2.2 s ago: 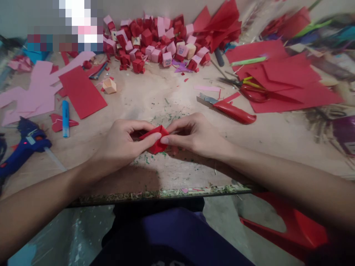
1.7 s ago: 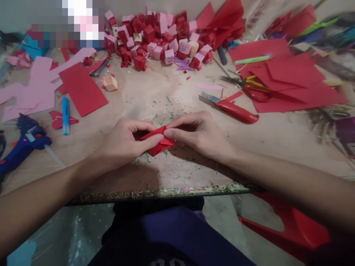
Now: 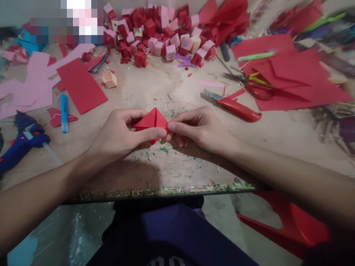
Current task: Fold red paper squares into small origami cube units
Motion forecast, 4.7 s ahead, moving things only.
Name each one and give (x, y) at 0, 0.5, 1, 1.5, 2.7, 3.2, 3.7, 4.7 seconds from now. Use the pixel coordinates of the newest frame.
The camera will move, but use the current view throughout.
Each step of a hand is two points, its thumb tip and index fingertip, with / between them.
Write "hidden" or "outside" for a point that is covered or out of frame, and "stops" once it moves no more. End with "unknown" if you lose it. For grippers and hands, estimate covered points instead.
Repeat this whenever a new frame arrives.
red folded origami paper: (153, 124) (151, 126) (151, 127) (153, 130) (160, 134) (159, 135) (161, 141) (163, 143)
left hand: (168, 128)/(162, 129) (163, 128)/(160, 132) (162, 129)/(161, 131) (163, 132)/(160, 136) (163, 130)/(163, 136) (164, 133)/(163, 141) (163, 138)/(162, 148) (162, 140)/(161, 149)
right hand: (163, 125)/(168, 139) (164, 129)/(166, 137) (163, 127)/(169, 140) (161, 132)/(168, 142) (162, 131)/(167, 136) (162, 132)/(167, 137) (162, 133)/(164, 137) (161, 129)/(162, 135)

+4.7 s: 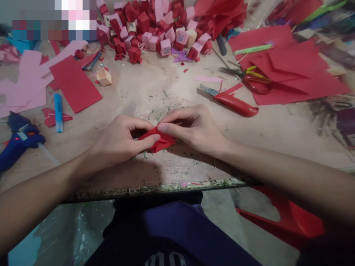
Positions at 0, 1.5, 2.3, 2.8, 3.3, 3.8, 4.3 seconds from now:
red folded origami paper: (158, 140) (157, 118) (154, 126) (156, 121) (156, 123) (156, 115) (154, 113)
left hand: (158, 137)/(156, 146) (163, 123)/(155, 119) (151, 124)/(147, 122) (161, 132)/(157, 113) (157, 114)/(156, 124) (153, 111)/(152, 122) (148, 106)/(148, 129)
right hand: (156, 126)/(156, 132) (158, 118)/(166, 126) (166, 113)/(156, 122) (158, 119)/(156, 122) (156, 126)/(156, 127) (157, 124)/(153, 115) (157, 128)/(151, 105)

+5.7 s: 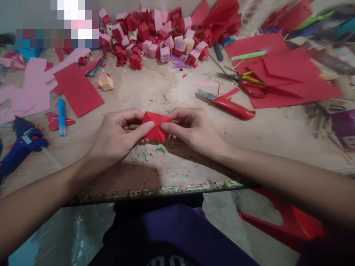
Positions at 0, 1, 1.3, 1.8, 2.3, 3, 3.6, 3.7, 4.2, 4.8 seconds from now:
red folded origami paper: (156, 126) (156, 125) (156, 126) (155, 132) (156, 126) (155, 122) (157, 125) (157, 125) (155, 128) (157, 137)
left hand: (159, 123)/(156, 124) (157, 123)/(152, 125) (161, 128)/(151, 121) (153, 129)/(152, 130) (163, 127)/(156, 123) (158, 123)/(154, 125) (151, 120)/(150, 125) (150, 120)/(150, 126) (151, 120)/(152, 126) (155, 131)/(158, 138)
right hand: (156, 126)/(161, 130) (160, 124)/(161, 130) (158, 126)/(158, 130) (163, 117)/(155, 129) (158, 125)/(156, 123) (155, 125)/(161, 127) (155, 126)/(162, 128) (156, 126)/(160, 129) (156, 126)/(162, 133) (158, 132)/(160, 142)

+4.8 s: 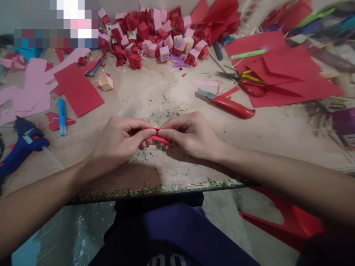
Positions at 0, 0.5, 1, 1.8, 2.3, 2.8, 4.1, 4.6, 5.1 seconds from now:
red folded origami paper: (157, 136) (155, 138) (157, 135) (156, 124) (164, 124) (159, 122) (157, 132) (156, 128) (157, 128)
left hand: (155, 130)/(158, 137) (156, 129)/(156, 138) (153, 128)/(155, 137) (160, 128)/(153, 129) (162, 136)/(156, 121) (152, 124)/(149, 119) (152, 127)/(156, 128) (165, 134)/(157, 120) (159, 129)/(157, 128)
right hand: (157, 131)/(160, 141) (154, 136)/(157, 143) (152, 141)/(163, 152) (157, 143)/(149, 125) (159, 135)/(159, 129) (161, 125)/(158, 123) (162, 123)/(154, 127) (156, 127)/(156, 124) (154, 132)/(156, 138)

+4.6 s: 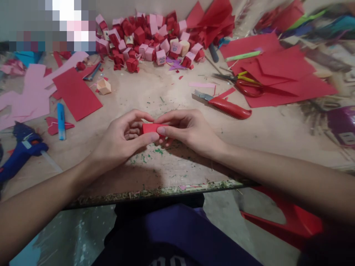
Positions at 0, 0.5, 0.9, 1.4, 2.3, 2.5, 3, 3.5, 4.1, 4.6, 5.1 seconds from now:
red folded origami paper: (154, 130) (154, 130) (154, 129) (153, 131) (151, 133) (152, 133) (151, 123) (158, 126) (159, 131) (159, 130) (158, 142)
left hand: (162, 136)/(154, 123) (156, 132)/(154, 131) (153, 126)/(153, 136) (150, 124)/(150, 140) (148, 125)/(150, 132) (149, 124)/(149, 132) (146, 129)/(154, 123) (154, 133)/(156, 126) (155, 133)/(156, 140) (153, 131)/(155, 143) (151, 133)/(153, 141)
right hand: (153, 129)/(153, 127) (151, 134)/(154, 140) (153, 132)/(154, 139) (152, 132)/(155, 140) (153, 135)/(156, 145) (152, 134)/(156, 144) (155, 118)/(156, 131) (154, 126)/(157, 133) (153, 128)/(156, 138) (153, 127)/(157, 136) (155, 141)/(160, 146)

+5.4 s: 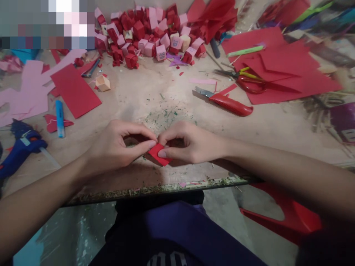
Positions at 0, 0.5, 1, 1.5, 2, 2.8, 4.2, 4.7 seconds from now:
red folded origami paper: (159, 153) (160, 152) (158, 150) (154, 135) (155, 132) (155, 137) (159, 123) (162, 123)
left hand: (154, 141)/(159, 147) (151, 145)/(155, 151) (152, 138)/(157, 146) (147, 126)/(150, 133) (154, 130)/(152, 144) (152, 129)/(156, 141) (153, 123)/(153, 125) (150, 126)/(151, 127)
right hand: (159, 155)/(168, 161) (156, 154)/(161, 158) (154, 150)/(160, 154) (154, 141)/(158, 150) (152, 138)/(155, 145) (152, 138)/(157, 148) (157, 123)/(161, 127) (155, 131)/(156, 130)

